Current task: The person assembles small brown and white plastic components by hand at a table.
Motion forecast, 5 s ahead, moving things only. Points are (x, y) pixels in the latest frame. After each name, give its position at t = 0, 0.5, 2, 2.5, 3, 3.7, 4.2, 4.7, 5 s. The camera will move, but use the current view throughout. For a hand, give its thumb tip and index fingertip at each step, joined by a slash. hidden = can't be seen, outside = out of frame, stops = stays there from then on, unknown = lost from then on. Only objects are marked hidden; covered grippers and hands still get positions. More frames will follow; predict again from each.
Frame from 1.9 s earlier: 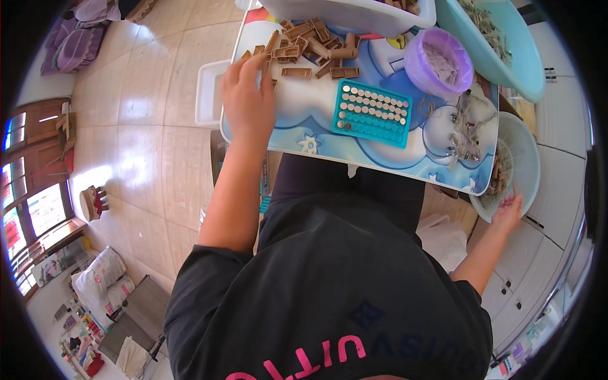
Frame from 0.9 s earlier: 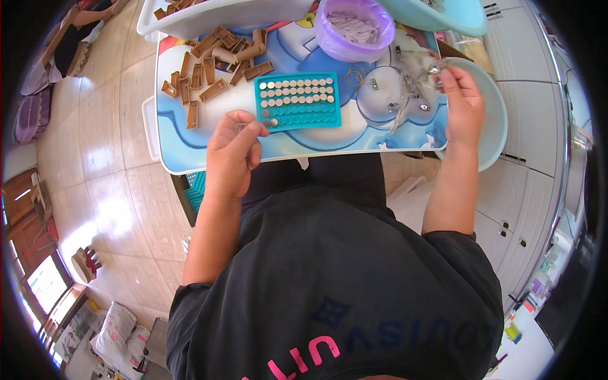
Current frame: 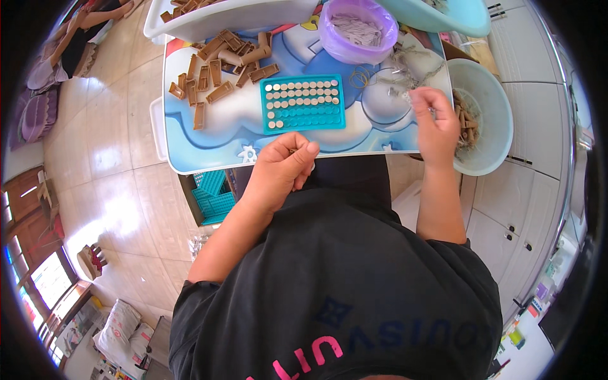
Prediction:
brown plastic half-shell base: (286, 140) (294, 140) (287, 154) (291, 153) (294, 157) (280, 139) (284, 139) (294, 157) (271, 144)
bundled LED wire string: (401, 95) hidden (299, 195) (304, 180) (305, 190) (310, 177) (295, 179) (296, 184) (281, 172)
left hand: (311, 144)/(309, 155) (306, 136)/(316, 131) (272, 132)/(294, 120) (278, 132)/(300, 120) (285, 137)/(294, 122) (268, 127)/(275, 117) (275, 129)/(282, 119) (292, 144)/(299, 133) (264, 133)/(271, 122)
right hand: (410, 102)/(414, 99) (325, 160)/(336, 158) (307, 145)/(313, 141) (300, 143)/(307, 139) (300, 142)/(307, 138) (301, 157)/(303, 148) (295, 164)/(291, 156) (304, 142)/(309, 138) (300, 103)/(302, 97)

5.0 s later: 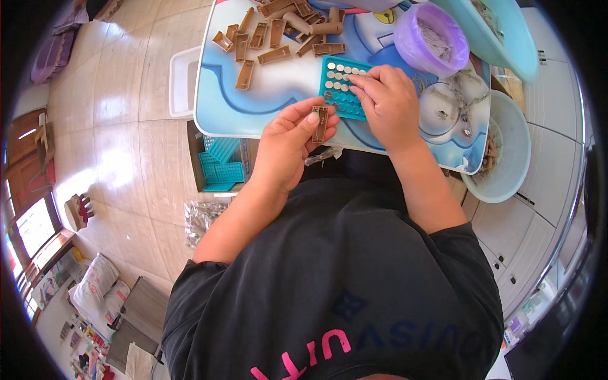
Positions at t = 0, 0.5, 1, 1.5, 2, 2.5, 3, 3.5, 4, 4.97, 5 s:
brown plastic half-shell base: (319, 124) (315, 116) (315, 115) (316, 116) (315, 115) (315, 118) (299, 122) (307, 123) (344, 131) (351, 137) (351, 137)
brown plastic half-shell cover: (274, 55) (274, 55) (274, 55) (274, 55) (274, 55) (274, 55) (274, 55) (374, 68) (420, 139) (359, 142) (358, 142)
bundled LED wire string: (323, 156) (320, 151) (321, 149) (322, 150) (322, 150) (320, 153) (318, 154) (320, 151) (353, 166) (346, 170) (345, 170)
silver button battery: hidden hidden (335, 107) (316, 107) (317, 107) hidden hidden hidden hidden hidden hidden
silver button battery: hidden hidden hidden hidden (328, 98) (314, 109) hidden hidden hidden hidden hidden
left hand: (316, 111)/(323, 101) (307, 105)/(315, 95) (307, 104)/(316, 94) (308, 106)/(315, 96) (307, 104)/(315, 94) (309, 105)/(316, 96) (290, 104)/(302, 99) (299, 106)/(306, 101) (342, 112)/(349, 110) (341, 111)/(363, 114) (342, 112)/(363, 114)
right hand: (357, 90)/(362, 85) (324, 110)/(331, 104) (343, 111)/(345, 103) (324, 112)/(325, 102) (339, 99)/(338, 94) (322, 107)/(327, 102) (297, 60)/(292, 51) (384, 71)/(379, 66) (422, 126)/(420, 124) (365, 157)/(371, 113) (365, 157)/(370, 113)

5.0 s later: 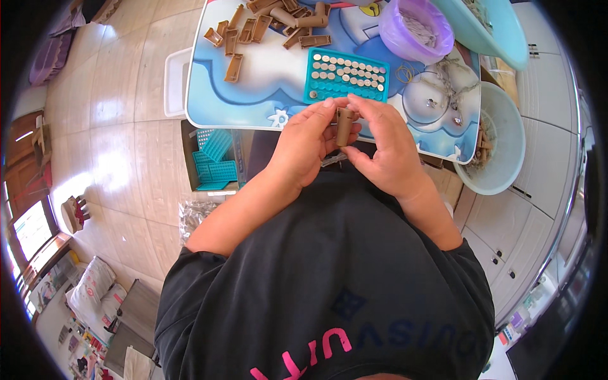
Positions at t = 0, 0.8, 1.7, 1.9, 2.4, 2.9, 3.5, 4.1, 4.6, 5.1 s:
brown plastic half-shell base: (338, 125) (352, 128) (343, 116) (341, 112) (339, 122) (344, 124) (343, 123) (345, 127) (359, 115) (436, 113)
brown plastic half-shell cover: (344, 127) (352, 125) (346, 113) (343, 108) (340, 120) (345, 122) (343, 122) (346, 125) (359, 112) (436, 111)
bundled LED wire string: (333, 159) hidden (339, 158) (341, 161) (336, 156) (340, 155) (340, 154) (336, 170) (332, 153) (413, 130)
left hand: (328, 100)/(349, 103) (360, 131)/(349, 91) (340, 103)/(352, 96) (332, 99)/(351, 96) (331, 100)/(346, 97) (338, 105)/(351, 100) (338, 103)/(352, 106) (340, 103)/(360, 112) (347, 123)/(343, 110) (324, 73)/(322, 64)
right hand: (352, 145)/(354, 98) (362, 133)/(361, 111) (426, 35)/(425, 28) (414, 27)/(414, 22) (387, 86)/(390, 83) (356, 119)/(362, 112) (358, 120)/(363, 114) (365, 124)/(361, 101) (375, 112)/(373, 101) (447, 118)/(442, 111)

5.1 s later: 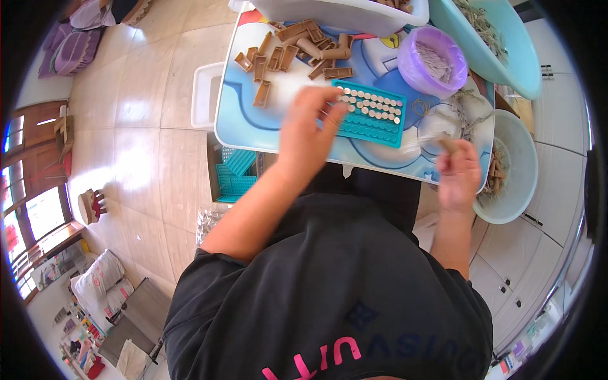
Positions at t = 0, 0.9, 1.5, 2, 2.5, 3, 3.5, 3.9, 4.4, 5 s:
brown plastic half-shell base: (338, 73) (336, 67) (349, 114) (360, 165) (357, 171) (354, 176) (369, 171) (370, 175) (359, 167) (359, 172)
bundled LED wire string: hidden (451, 137) (484, 151) (396, 201) (382, 207) (392, 228) (368, 219) (369, 224) (373, 217) (358, 225)
left hand: (345, 107)/(343, 98) (327, 72)/(323, 65) (361, 235)/(376, 234) (365, 125)/(383, 141) (380, 150)/(381, 158) (366, 146)/(380, 139) (363, 145)/(389, 145) (366, 152)/(387, 149) (351, 147)/(367, 139) (347, 152)/(360, 142)
right hand: (458, 151)/(454, 143) (449, 145)/(451, 135) (528, 153)/(524, 139) (421, 153)/(405, 132) (397, 161)/(383, 133) (401, 170)/(400, 168) (382, 162)/(386, 159) (385, 161)/(385, 156) (374, 188)/(393, 190) (365, 196)/(375, 190)

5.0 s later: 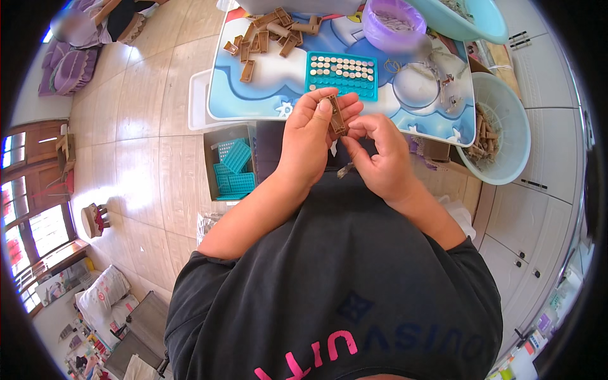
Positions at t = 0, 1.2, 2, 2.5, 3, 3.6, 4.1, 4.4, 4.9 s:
brown plastic half-shell base: (337, 116) (332, 112) (296, 103) (311, 98) (315, 96) (315, 97) (314, 96) stops
bundled LED wire string: (346, 170) (328, 141) (304, 129) (314, 125) stops
silver button battery: hidden hidden hidden hidden (332, 72) (314, 86) (315, 89) (314, 89) hidden
silver button battery: hidden hidden hidden hidden hidden hidden (320, 76) (313, 87) hidden
left hand: (323, 98)/(335, 91) (329, 99)/(342, 95) (290, 92)/(300, 88) (304, 88)/(316, 83) stops
right hand: (348, 141)/(355, 128) (341, 100)/(340, 93) (322, 94)/(321, 85) (320, 88)/(323, 82) (339, 76)/(338, 66) (323, 88)/(322, 80) (331, 78)/(326, 71) (322, 83)/(326, 75) (314, 87)/(315, 81)

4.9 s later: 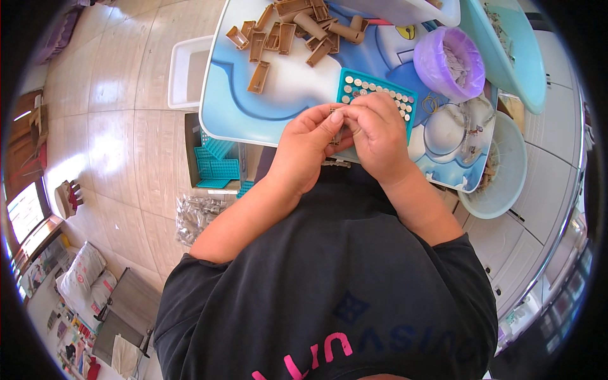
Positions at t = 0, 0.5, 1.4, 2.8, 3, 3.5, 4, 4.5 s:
brown plastic half-shell base: (335, 127) (315, 127) (363, 144) (375, 152) (377, 155) (375, 156) (380, 146) (388, 158)
bundled LED wire string: (336, 162) (321, 169) (364, 182) (369, 188) (367, 190) (366, 185) (370, 183) hidden
brown plastic half-shell cover: (346, 32) (343, 32) (435, 151) (428, 153) (398, 159) (382, 158) (384, 146) (391, 157)
left hand: (336, 112)/(348, 110) (312, 107)/(327, 107) (365, 126)/(376, 120) (379, 127)/(389, 129) (372, 122)/(388, 134) (371, 123)/(392, 135) (387, 147)/(393, 130) (394, 165)/(390, 124)
right hand: (344, 118)/(347, 113) (354, 43)/(352, 25) (436, 156)/(445, 138) (420, 170)/(435, 139) (392, 176)/(409, 139) (379, 176)/(391, 139) (376, 173)/(391, 136) (398, 164)/(401, 140)

